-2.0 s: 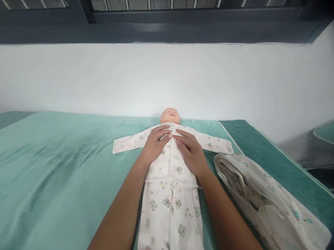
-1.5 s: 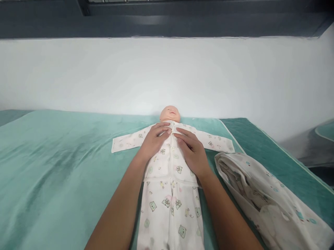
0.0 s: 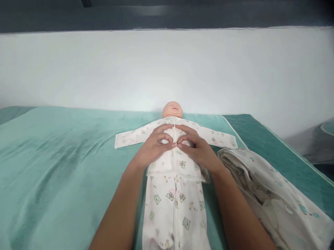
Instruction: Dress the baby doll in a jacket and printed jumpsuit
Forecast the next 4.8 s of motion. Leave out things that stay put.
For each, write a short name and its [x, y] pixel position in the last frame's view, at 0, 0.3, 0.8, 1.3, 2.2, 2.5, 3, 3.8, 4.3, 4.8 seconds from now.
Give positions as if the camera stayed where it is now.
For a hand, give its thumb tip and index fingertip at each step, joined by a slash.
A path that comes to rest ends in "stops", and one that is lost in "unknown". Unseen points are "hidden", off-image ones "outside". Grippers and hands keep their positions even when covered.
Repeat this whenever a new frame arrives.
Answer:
baby doll: [174, 144] [174, 144] [174, 144] [174, 144] [174, 144] [174, 144] [173, 141] [185, 140] [177, 143] [174, 140]
bear-print baby jacket: [175, 153] [175, 153] [176, 153] [194, 149] [203, 160] [207, 153] [146, 152] [154, 152] [151, 157] [145, 157]
left hand: [176, 143]/[173, 148] [176, 143]/[175, 147] [180, 148]/[180, 143] [174, 139]/[172, 141] [152, 128]/[153, 124] [144, 128]/[145, 126] [141, 129]/[143, 128] [133, 134]/[136, 131] [145, 134]/[148, 130] [139, 135]/[143, 128]
right hand: [179, 145]/[178, 146] [177, 146]/[178, 148] [178, 140]/[183, 143] [197, 138]/[201, 141] [192, 125]/[187, 122] [199, 125]/[195, 126] [150, 129]/[150, 128] [161, 124]/[161, 122] [149, 132]/[147, 128] [190, 132]/[187, 125]

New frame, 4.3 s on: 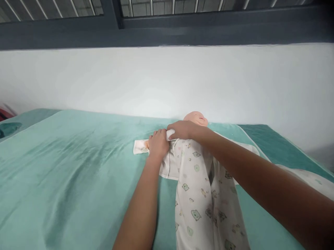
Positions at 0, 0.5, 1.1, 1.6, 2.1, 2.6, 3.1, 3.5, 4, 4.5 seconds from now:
baby doll: [197, 149] [193, 147] [199, 143] [190, 143] [189, 142] [189, 141] [188, 145] [195, 148] stops
bear-print baby jacket: [170, 162] [164, 162] [226, 163] [227, 162] [226, 160] [225, 157] [247, 164] stops
bear-print baby pants: [205, 191] [205, 191] [205, 191] [205, 191] [205, 191] [205, 191] [205, 191] [205, 191] [197, 188] [196, 187]
left hand: [165, 138]/[167, 135] [159, 139]/[162, 133] [220, 142]/[220, 139] [220, 146]/[220, 145] [213, 140]/[215, 138] [206, 130]/[209, 128] [217, 143]/[217, 138] [181, 130]/[181, 128] [190, 136]/[184, 134] [188, 134]/[185, 137]
right hand: [170, 138]/[167, 133] [212, 139]/[207, 132] [226, 139]/[222, 138] [227, 138]/[223, 140] [231, 137]/[226, 139] [236, 138]/[233, 137] [244, 136]/[242, 132] [211, 139]/[205, 132] [196, 135]/[194, 130] [190, 139]/[196, 140]

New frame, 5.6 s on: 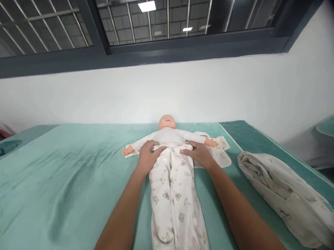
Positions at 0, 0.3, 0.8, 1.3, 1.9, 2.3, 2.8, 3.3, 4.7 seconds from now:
bear-print baby pants: [174, 193] [177, 198] [177, 204] [176, 197] [175, 178] [176, 181] [176, 185] [176, 189] [177, 217]
left hand: [164, 147]/[158, 150] [159, 162]/[156, 166] [161, 168]/[157, 165] [161, 159]/[156, 151] [163, 148]/[159, 148] [163, 166]/[159, 173] [160, 169]/[160, 171] [163, 180]/[160, 182] unknown
right hand: [181, 151]/[190, 152] [181, 149]/[193, 155] [184, 162]/[199, 170] [184, 162]/[187, 161] [181, 146]/[185, 149] [187, 154]/[190, 155] [183, 168]/[187, 167] [183, 179]/[192, 186] unknown

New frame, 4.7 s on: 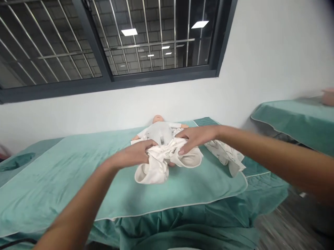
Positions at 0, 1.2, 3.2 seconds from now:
baby doll: [160, 134] [160, 134] [124, 142]
bear-print baby pants: [166, 157] [153, 164] [157, 169]
left hand: [156, 162]/[161, 153] [141, 140]/[139, 138] unknown
right hand: [181, 156]/[178, 151] [139, 132]/[140, 136] [136, 127]/[141, 129]

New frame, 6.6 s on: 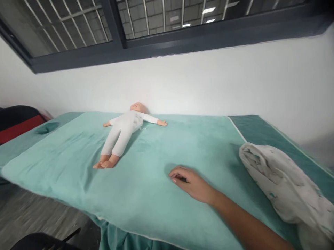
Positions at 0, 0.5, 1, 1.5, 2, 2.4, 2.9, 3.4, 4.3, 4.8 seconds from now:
white baby jacket with teal print: [279, 187] [279, 187] [275, 182] [262, 183] [206, 154] [202, 158] [203, 161] [201, 155] [205, 156] [205, 155]
white baby pants with teal print: [292, 176] [292, 176] [292, 174] [275, 179] [217, 140] [207, 140] [210, 145] [255, 150] [261, 144] [271, 154]
right hand: [174, 180]/[170, 181] [198, 189]/[191, 187] [281, 175]/[293, 168] [251, 154]/[250, 154] [213, 120]/[210, 119] [195, 146]/[192, 138] [194, 147]/[193, 141] [265, 124]/[252, 127] [253, 135]/[261, 129] [239, 144]/[248, 135]

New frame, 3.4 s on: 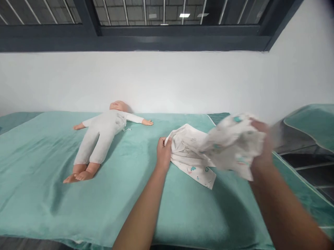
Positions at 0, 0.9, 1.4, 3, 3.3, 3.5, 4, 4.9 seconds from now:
white baby jacket with teal print: [189, 153] [193, 153] [192, 153] [187, 152] [179, 170] [172, 163] [170, 159] [171, 149]
white baby pants with teal print: [235, 144] [236, 138] [242, 146] [239, 147] stops
left hand: [170, 139]/[169, 144] [171, 140]/[172, 144] [174, 138]/[176, 139] [138, 130]/[136, 140] [144, 137]/[140, 141] [144, 138]/[142, 135] [160, 144]/[154, 137] [166, 134]/[159, 129]
right hand: [241, 122]/[231, 124] [229, 131]/[234, 125] [218, 140]/[224, 131] [244, 125]/[227, 127] [218, 132]/[214, 137] [200, 135]/[193, 131] [173, 143]/[178, 135] [176, 134]/[182, 129]

